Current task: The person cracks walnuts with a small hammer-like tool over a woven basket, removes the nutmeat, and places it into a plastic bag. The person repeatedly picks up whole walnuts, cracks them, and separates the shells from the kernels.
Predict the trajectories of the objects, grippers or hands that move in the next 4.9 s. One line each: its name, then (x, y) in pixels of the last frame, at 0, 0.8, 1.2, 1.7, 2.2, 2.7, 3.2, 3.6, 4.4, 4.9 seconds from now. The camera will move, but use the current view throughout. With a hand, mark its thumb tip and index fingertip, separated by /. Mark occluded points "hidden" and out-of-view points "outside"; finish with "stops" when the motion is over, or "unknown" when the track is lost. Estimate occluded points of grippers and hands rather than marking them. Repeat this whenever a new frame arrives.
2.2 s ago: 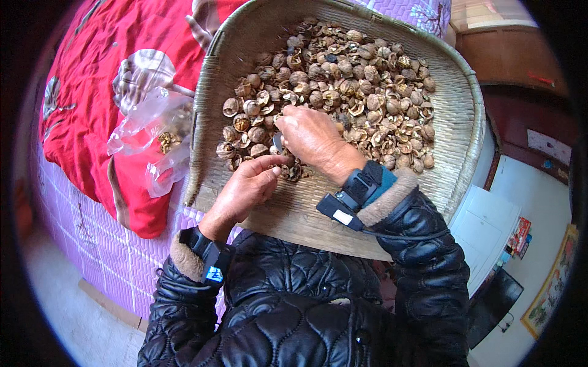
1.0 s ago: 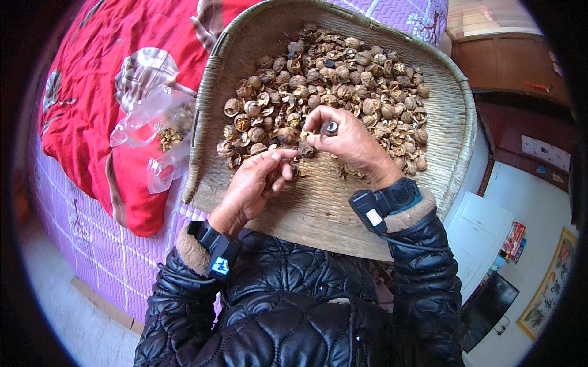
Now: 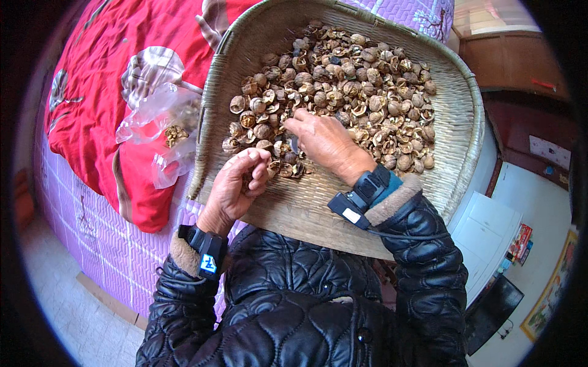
wooden-handled metal nut tool: (295, 144) (290, 144) (344, 148) (348, 175) (346, 159) (340, 119) (324, 137) (323, 140) (353, 121) (330, 135)
handful of walnut kernel pieces: (247, 181) (250, 180) hidden hidden hidden hidden (271, 174) (266, 174) (269, 173) (285, 168)
left hand: (254, 153)/(266, 154) (258, 157)/(271, 149) (293, 153)/(307, 152) (303, 158)/(311, 149) (305, 171)/(313, 162) (265, 154)/(278, 152) (267, 144)/(290, 149) (266, 145)/(278, 157) (270, 145)/(281, 152) (279, 140)/(300, 149)
right hand: (300, 138)/(295, 133) (296, 131)/(295, 129) (327, 154)/(320, 147) (325, 174)/(317, 162) (340, 160)/(339, 156) (295, 120)/(299, 122) (307, 147)/(303, 145) (325, 132)/(326, 133) (307, 127)/(309, 129) (315, 142)/(308, 142)

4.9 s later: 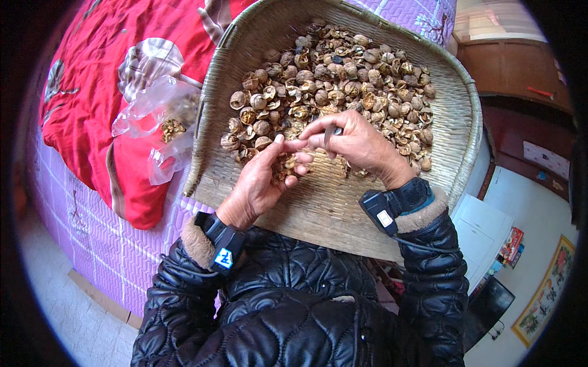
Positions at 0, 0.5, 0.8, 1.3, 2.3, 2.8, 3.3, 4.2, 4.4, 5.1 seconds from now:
wooden-handled metal nut tool: (331, 134) (271, 126) (267, 123) (288, 122) (363, 177) (366, 180) (361, 204) (362, 170) (368, 164) (368, 167)
handful of walnut kernel pieces: (284, 166) (248, 171) (237, 170) (168, 132) hidden hidden hidden hidden hidden hidden
cracked walnut with golden kernel: hidden hidden hidden (279, 113) (341, 167) (345, 161) stops
left hand: (279, 137)/(300, 147) (249, 139)/(258, 157) (239, 137)/(253, 147) (152, 140)/(159, 146) (334, 158)/(348, 160) (334, 156)/(347, 152) (332, 157)/(348, 153) (330, 154)/(342, 149) (335, 156)/(346, 153) (341, 163)/(347, 152)
right hand: (316, 141)/(309, 140) (273, 116)/(269, 114) (269, 115)/(271, 117) (287, 119)/(287, 112) (339, 180)/(342, 154) (349, 166)/(343, 150) (364, 155)/(346, 150) (348, 164)/(349, 152) (352, 158)/(351, 153) (351, 159)/(353, 154)

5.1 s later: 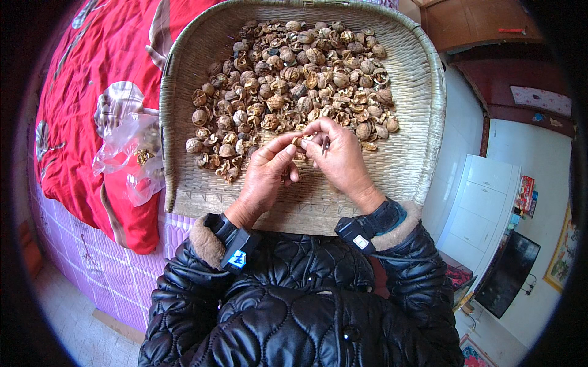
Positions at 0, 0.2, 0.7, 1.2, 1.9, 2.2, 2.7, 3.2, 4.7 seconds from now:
wooden-handled metal nut tool: (325, 144) (316, 156) (316, 150) (339, 170) (325, 153) (327, 152) (330, 182) stops
left hand: (294, 147)/(301, 135) (290, 145)/(297, 133) (295, 151)/(301, 141) (272, 134)/(280, 121) (279, 139)/(297, 133) (293, 146)/(301, 134) (294, 147)/(299, 138) (290, 147)/(294, 141) (289, 142)/(294, 143)
right hand: (305, 141)/(306, 136) (304, 144)/(300, 135) (307, 152)/(310, 147) (313, 139)/(314, 138) (300, 153)/(304, 137) (303, 148)/(302, 138) (302, 145)/(298, 139) (302, 146)/(295, 142) (303, 145)/(299, 135)

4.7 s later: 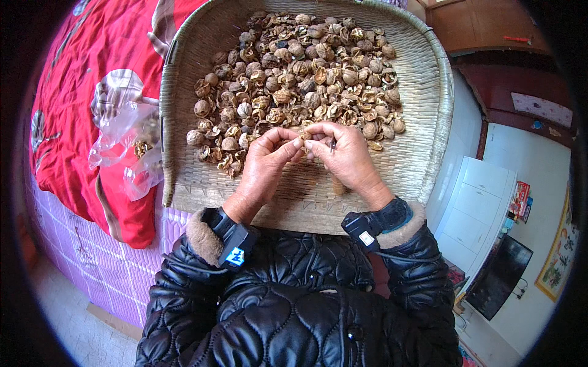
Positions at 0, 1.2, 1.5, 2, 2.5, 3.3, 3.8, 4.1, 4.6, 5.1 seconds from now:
wooden-handled metal nut tool: (338, 180) (338, 176) (340, 178) (339, 171) (336, 158) (343, 177) (342, 186) (333, 181) (338, 182) (362, 171)
cracked walnut with golden kernel: (304, 137) (302, 134) (306, 132) (317, 132) (295, 139) hidden hidden hidden hidden hidden
left hand: (296, 138)/(300, 139) (294, 139)/(297, 142) (288, 136)/(295, 124) (288, 142)/(291, 115) (262, 126)/(291, 116) (183, 137)/(205, 146) (130, 148)/(134, 147) (117, 157)/(123, 162) (265, 84)/(254, 60) (331, 104)/(327, 73)
right hand: (309, 142)/(305, 131) (307, 138)/(302, 132) (314, 129)/(310, 139) (320, 135)/(311, 126) (305, 148)/(296, 134) (313, 134)/(305, 131) (304, 147)/(297, 141) (305, 148)/(299, 138) (311, 140)/(304, 143) (338, 127)/(327, 129)

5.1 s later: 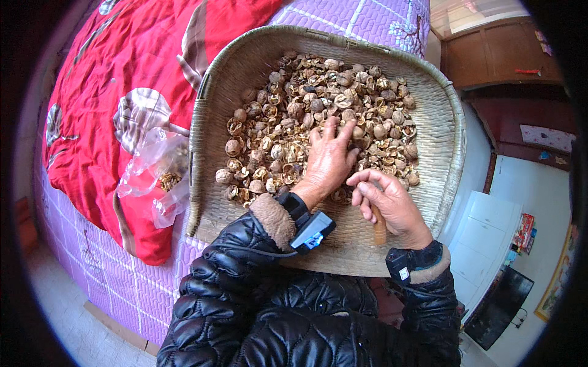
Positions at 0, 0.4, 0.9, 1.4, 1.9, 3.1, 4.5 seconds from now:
wooden-handled metal nut tool: (378, 223) (393, 229) (391, 233) (381, 231) (377, 228) (367, 227) (356, 197)
cracked brown walnut: hidden hidden hidden hidden hidden (261, 150) (326, 197)
left hand: (353, 153)/(352, 123) (397, 197)/(408, 165) (277, 131)/(281, 121) (282, 135)/(281, 128) (275, 133)/(274, 125) (260, 143)/(260, 145) (318, 189)/(332, 188)
right hand: (360, 183)/(349, 183) (381, 186)/(368, 184) (373, 196)/(360, 197) (358, 196)/(348, 197) (352, 192)/(343, 194) (337, 193)/(334, 193) (331, 195)/(327, 189)

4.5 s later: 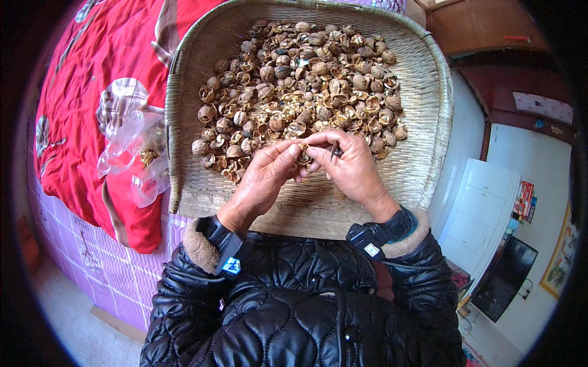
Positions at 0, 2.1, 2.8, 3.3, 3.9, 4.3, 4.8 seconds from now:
wooden-handled metal nut tool: (336, 151) (334, 180) (321, 186) (322, 186) (324, 186) (324, 186) (343, 154)
cracked brown walnut: (304, 154) (309, 141) (303, 147) (302, 148) (304, 147) stops
left hand: (294, 145)/(311, 145) (300, 143)/(300, 126) (304, 147)/(308, 132) (305, 150)/(302, 136) (301, 151)/(298, 139) (293, 141)/(294, 133) (294, 140)/(302, 136)
right hand: (309, 150)/(304, 145) (319, 129)/(308, 128) (310, 139)/(300, 140) (311, 138)/(298, 139) (310, 140)/(299, 140) (312, 137)/(303, 134) (318, 153)/(315, 131)

